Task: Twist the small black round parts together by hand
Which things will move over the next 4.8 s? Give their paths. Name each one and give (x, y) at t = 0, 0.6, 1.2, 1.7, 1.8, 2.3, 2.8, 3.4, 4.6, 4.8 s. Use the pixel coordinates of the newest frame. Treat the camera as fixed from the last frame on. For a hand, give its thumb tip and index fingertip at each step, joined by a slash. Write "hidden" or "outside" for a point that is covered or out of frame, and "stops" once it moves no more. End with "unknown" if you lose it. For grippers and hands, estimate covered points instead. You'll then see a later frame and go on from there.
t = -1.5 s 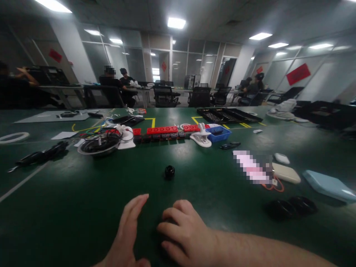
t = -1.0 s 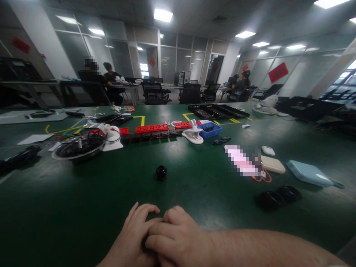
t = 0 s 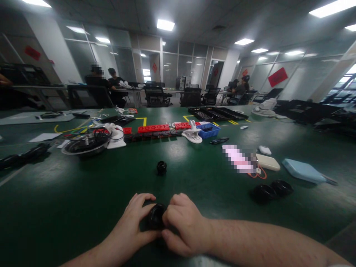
black round threaded connector: (156, 217) (156, 219) (152, 225) (147, 229) (146, 228) (149, 225) (147, 226) (147, 221) (154, 215) (153, 215)
left hand: (157, 229)/(160, 217) (158, 232)/(162, 214) (155, 232)/(161, 211) (152, 234)/(161, 212) (152, 234)/(161, 212) (150, 234)/(161, 212) (148, 234)/(162, 213) (157, 233)/(162, 216) (151, 227)/(159, 214) (153, 228)/(159, 214)
right hand: (165, 234)/(168, 229) (159, 226)/(158, 211) (146, 246)/(151, 218) (145, 248)/(150, 225) (148, 243)/(150, 226) (145, 243)/(149, 218) (149, 237)/(151, 220) (137, 264)/(148, 231) (158, 255)/(168, 236) (159, 241)/(169, 231)

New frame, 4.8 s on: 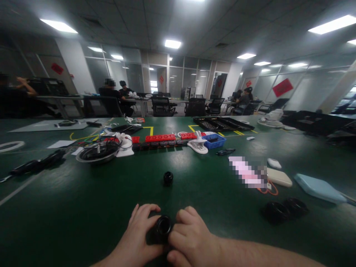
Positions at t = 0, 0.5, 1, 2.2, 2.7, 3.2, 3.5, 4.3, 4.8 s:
black round threaded connector: (161, 229) (160, 229) (162, 233) (160, 240) (155, 244) (153, 241) (156, 237) (161, 230) (162, 229)
right hand: (169, 258)/(177, 248) (171, 243)/(176, 234) (164, 255)/(173, 228) (162, 252)/(161, 230) (154, 261)/(158, 242) (152, 262)/(158, 251) (151, 265)/(158, 257) (156, 263)/(167, 259) (164, 253)/(176, 247)

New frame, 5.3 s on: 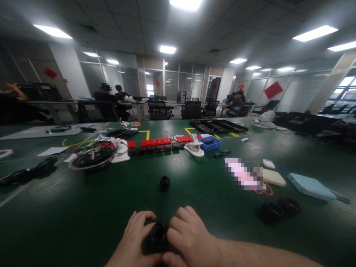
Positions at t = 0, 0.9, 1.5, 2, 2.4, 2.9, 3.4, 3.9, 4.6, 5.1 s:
black round threaded connector: (157, 237) (159, 244) (157, 248) (155, 251) (156, 251) (158, 249) (152, 246) (159, 238) (158, 239) (162, 243)
left hand: (162, 257)/(160, 236) (160, 258)/(164, 233) (157, 258)/(164, 233) (158, 256)/(166, 234) (160, 262)/(168, 228) (160, 262)/(166, 234) (152, 256)/(165, 234) (152, 253)/(163, 234) (162, 254)/(161, 236) (161, 259)/(162, 238)
right hand: (166, 260)/(173, 242) outside/(162, 230) outside/(158, 234) (154, 266)/(155, 239) outside/(151, 242) outside/(153, 238) outside/(157, 265) outside (168, 258)/(177, 244) outside/(172, 235)

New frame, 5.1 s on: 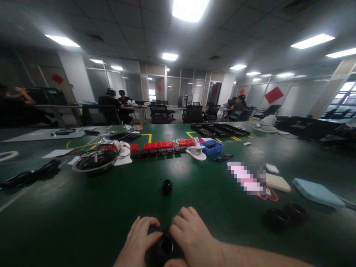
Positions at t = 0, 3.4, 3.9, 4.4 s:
black round threaded connector: (165, 248) hidden (155, 249) (161, 242)
left hand: (163, 266)/(165, 244) (165, 256)/(166, 244) (164, 263)/(168, 246) (158, 258)/(164, 238)
right hand: outside/(175, 240) (161, 260)/(154, 242) outside/(154, 266) outside/(162, 266)

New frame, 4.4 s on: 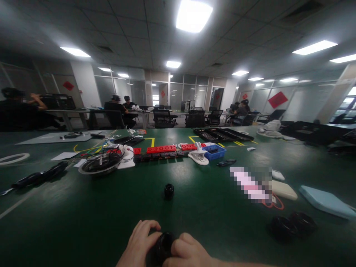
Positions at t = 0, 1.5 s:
left hand: (159, 264)/(165, 244) (168, 266)/(166, 247)
right hand: outside outside/(169, 238)

